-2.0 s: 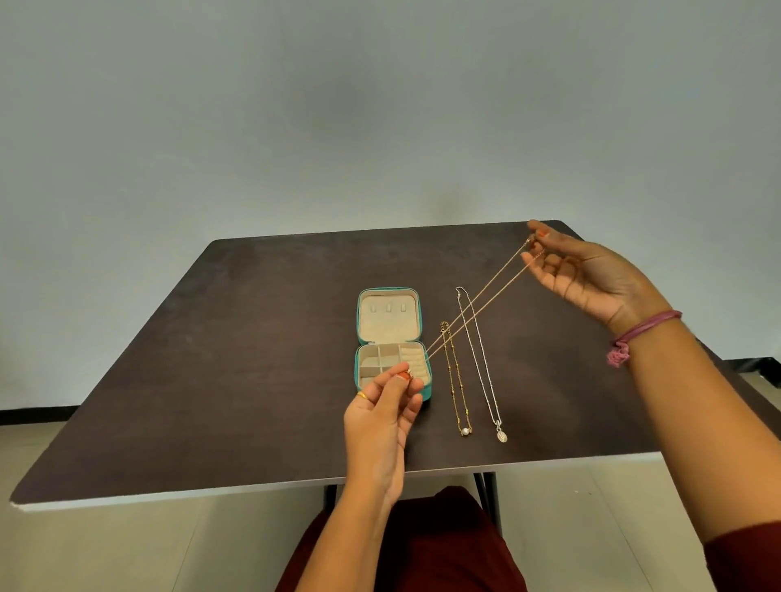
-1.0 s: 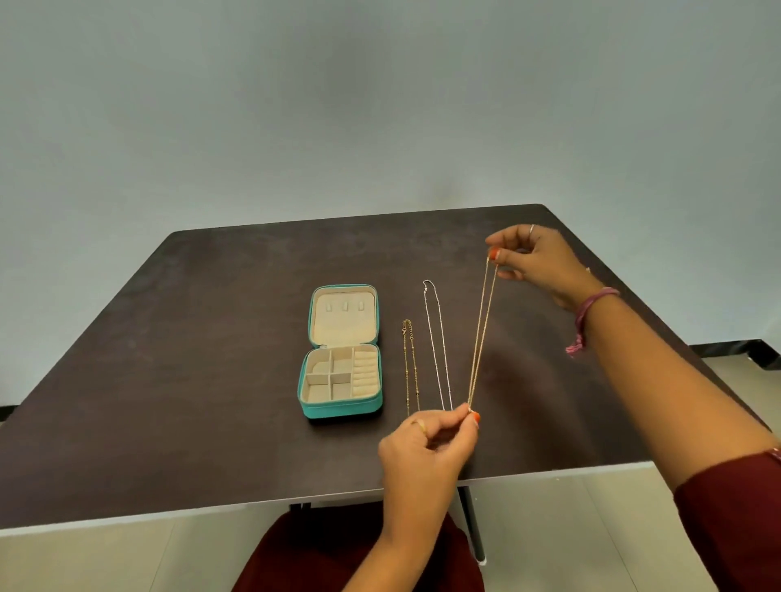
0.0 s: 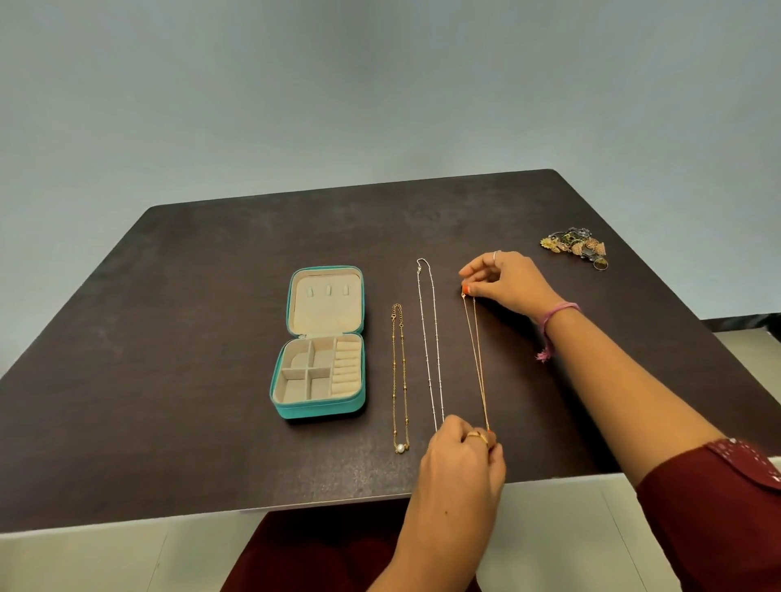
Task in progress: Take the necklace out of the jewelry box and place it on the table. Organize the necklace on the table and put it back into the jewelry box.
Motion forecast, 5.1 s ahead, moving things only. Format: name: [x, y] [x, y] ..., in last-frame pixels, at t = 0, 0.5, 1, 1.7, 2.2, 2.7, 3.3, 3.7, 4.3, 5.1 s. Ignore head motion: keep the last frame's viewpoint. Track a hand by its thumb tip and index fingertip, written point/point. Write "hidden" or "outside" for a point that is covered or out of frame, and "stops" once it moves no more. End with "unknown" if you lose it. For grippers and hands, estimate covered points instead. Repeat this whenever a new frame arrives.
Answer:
gold necklace with ring pendant: [477, 364] [477, 369] [457, 389] stops
gold beaded necklace with pearl: [399, 378] [399, 378] [399, 378] [399, 378] [340, 321] [190, 365] [95, 353] [57, 292] [40, 370] [19, 280]
left hand: [506, 440]/[497, 448] [494, 439]/[492, 432] [372, 368]/[373, 368] [306, 363]/[305, 362] [266, 252]/[274, 238] [248, 168]/[299, 208] [146, 135]/[179, 143] [97, 108]/[157, 120] [208, 208]/[249, 232] [109, 164]/[166, 158]
right hand: [465, 290]/[462, 278] [468, 285]/[462, 277] [422, 287]/[417, 288] [405, 293]/[402, 287] [364, 229]/[357, 240] [299, 148]/[287, 165] [251, 229]/[241, 224] [228, 318]/[221, 298] [179, 218]/[203, 250] [243, 288]/[228, 272]

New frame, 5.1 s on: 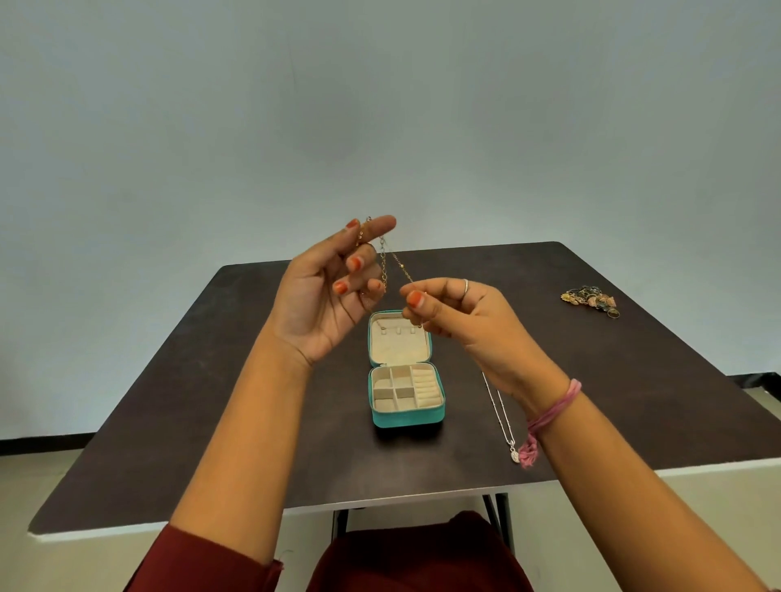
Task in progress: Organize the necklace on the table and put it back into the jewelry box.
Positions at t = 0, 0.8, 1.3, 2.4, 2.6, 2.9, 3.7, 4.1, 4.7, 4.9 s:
gold beaded necklace with pearl: [393, 271] [400, 311] [402, 314] [410, 301] [406, 323] [388, 304] [375, 290] [382, 318] [385, 335] [387, 336]
left hand: [359, 225]/[400, 223] [394, 266]/[414, 265] [404, 273]/[414, 301] [399, 284]/[430, 282] [397, 291]/[412, 307] [374, 286]/[364, 313] [369, 308]/[381, 304] [367, 339]/[357, 337] [378, 349]/[375, 337] [378, 353]/[373, 339]
right hand: [412, 301]/[400, 292] [410, 316]/[405, 316] [404, 299]/[400, 300] [411, 310]/[406, 300] [406, 308]/[404, 311] [402, 319]/[388, 323] [374, 275]/[371, 276] [382, 300]/[377, 300] [387, 311]/[383, 308] [385, 313]/[382, 308]

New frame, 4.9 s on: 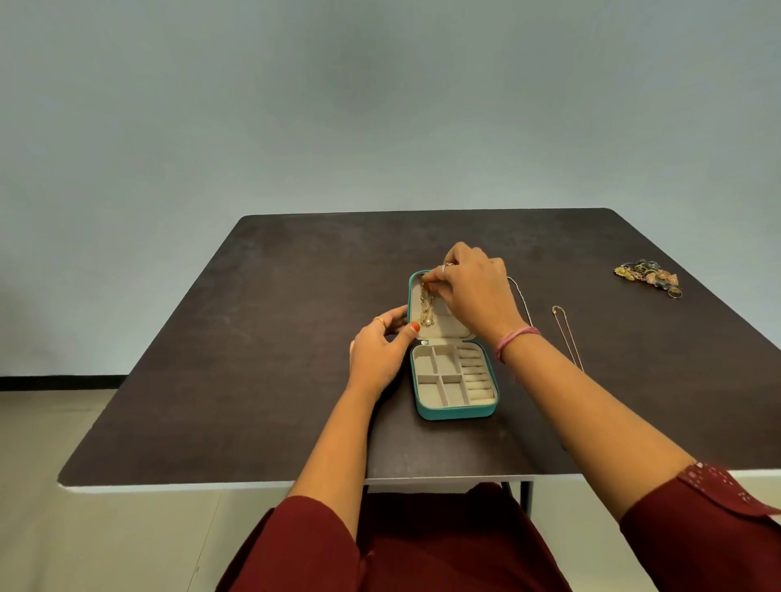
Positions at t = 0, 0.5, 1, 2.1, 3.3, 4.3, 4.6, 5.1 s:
gold beaded necklace with pearl: [427, 304] [428, 304] [427, 310] [430, 320] stops
silver necklace with oval pendant: [521, 300] [521, 300] [521, 300] [521, 300] [543, 343] [648, 255] [653, 259] [600, 206]
left hand: [419, 322]/[411, 306] [417, 326]/[409, 305] [416, 328]/[409, 305] [385, 312]/[384, 300] [350, 310]/[355, 299] [604, 75]/[646, 97] [593, 60]/[632, 54] outside
right hand: [429, 278]/[424, 272] [428, 280]/[426, 275] [429, 289]/[439, 259] [532, 275]/[519, 271] [543, 242]/[537, 245] [661, 51]/[639, 46] [671, 17]/[661, 6] [572, 168]/[552, 148]

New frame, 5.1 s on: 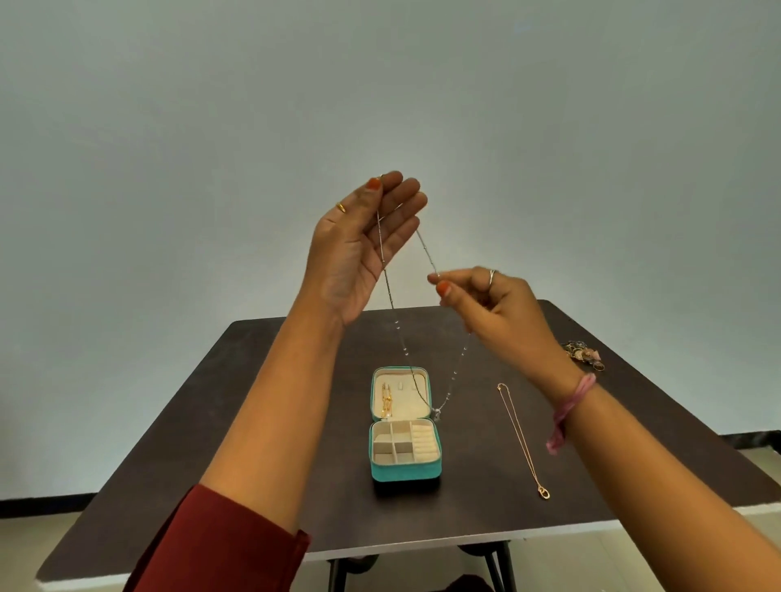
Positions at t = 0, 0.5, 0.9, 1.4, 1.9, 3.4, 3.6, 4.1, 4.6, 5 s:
silver necklace with oval pendant: [419, 311] [414, 338] [437, 319] [427, 303] [387, 299] [394, 300] [387, 288] [401, 298] [416, 309] [418, 325]
left hand: [378, 188]/[401, 180] [408, 225]/[421, 221] [415, 257]/[436, 251] [405, 248]/[441, 251] [356, 222]/[387, 214] [367, 245]/[404, 244] [364, 244]/[389, 228] [397, 279]/[415, 263] [419, 334]/[436, 298] [411, 347]/[428, 332]
right hand: [442, 285]/[430, 274] [396, 312]/[386, 317] [429, 211]/[421, 236] [453, 219]/[451, 239] [409, 299]/[402, 324] [421, 287]/[413, 302] [409, 312]/[395, 321] [415, 320]/[404, 318] [426, 331]/[420, 315] [431, 327]/[425, 324]

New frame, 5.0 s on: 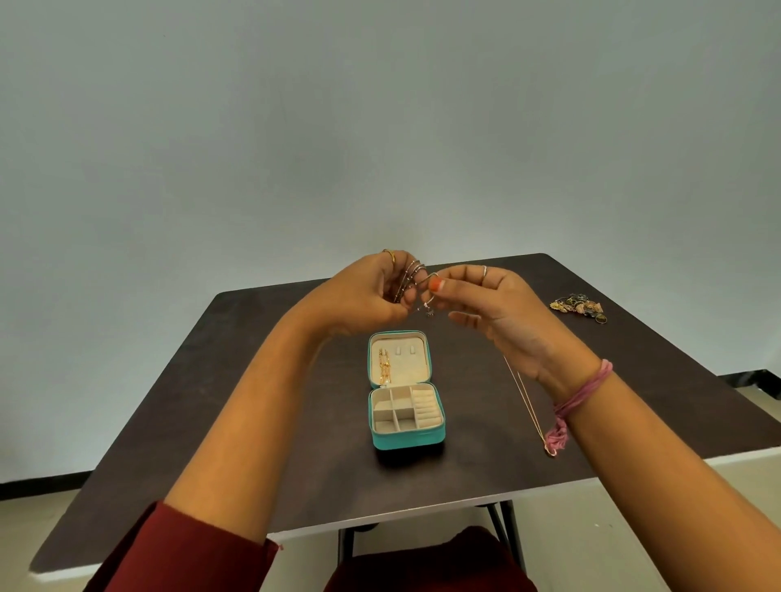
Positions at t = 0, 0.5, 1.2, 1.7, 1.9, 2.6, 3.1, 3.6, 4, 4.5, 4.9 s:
silver necklace with oval pendant: [416, 284] [424, 301] [404, 274] [409, 310] [407, 321] [407, 302] [390, 306] [402, 285] [392, 295] stops
left hand: [409, 310]/[428, 292] [413, 325]/[419, 298] [392, 255]/[429, 262] [410, 252]/[453, 289] [404, 260]/[441, 312] [395, 288]/[409, 307] [368, 275]/[382, 294] [402, 297]/[404, 286] [389, 303]/[389, 295] [400, 315]/[392, 307] [394, 317]/[385, 302]
right hand: [431, 286]/[424, 283] [435, 288]/[424, 277] [427, 260]/[409, 236] [421, 298]/[398, 288] [416, 303]/[406, 293] [408, 287]/[401, 286] [398, 300]/[390, 296] [406, 264]/[397, 265] [407, 292]/[399, 284] [400, 278]/[396, 274] [391, 272]/[385, 265]

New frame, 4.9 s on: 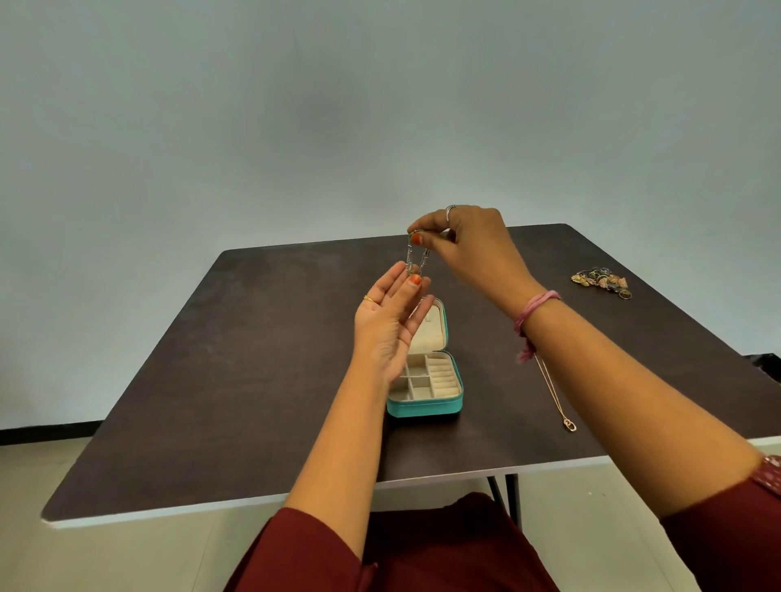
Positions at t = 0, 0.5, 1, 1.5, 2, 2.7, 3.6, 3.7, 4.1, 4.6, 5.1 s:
silver necklace with oval pendant: [417, 254] [421, 291] [419, 327] [415, 326] [419, 324] [418, 326] [412, 331] stops
left hand: [416, 281]/[407, 265] [390, 329]/[374, 328] [387, 338]/[374, 322] [388, 338]/[380, 322] [389, 337]/[380, 321] [389, 340]/[381, 322] [376, 333]/[366, 320] [373, 334]/[364, 321] [372, 334]/[367, 324] [362, 336]/[360, 325] [364, 336]/[364, 326]
right hand: [416, 232]/[410, 225] [419, 268]/[411, 266] [414, 298]/[408, 292] [422, 316]/[416, 300] [423, 317]/[416, 295] [410, 296]/[417, 278] [467, 341]/[464, 322] [465, 347]/[459, 329] [459, 348]/[447, 336] [516, 302]/[506, 296] [524, 311]/[519, 311]

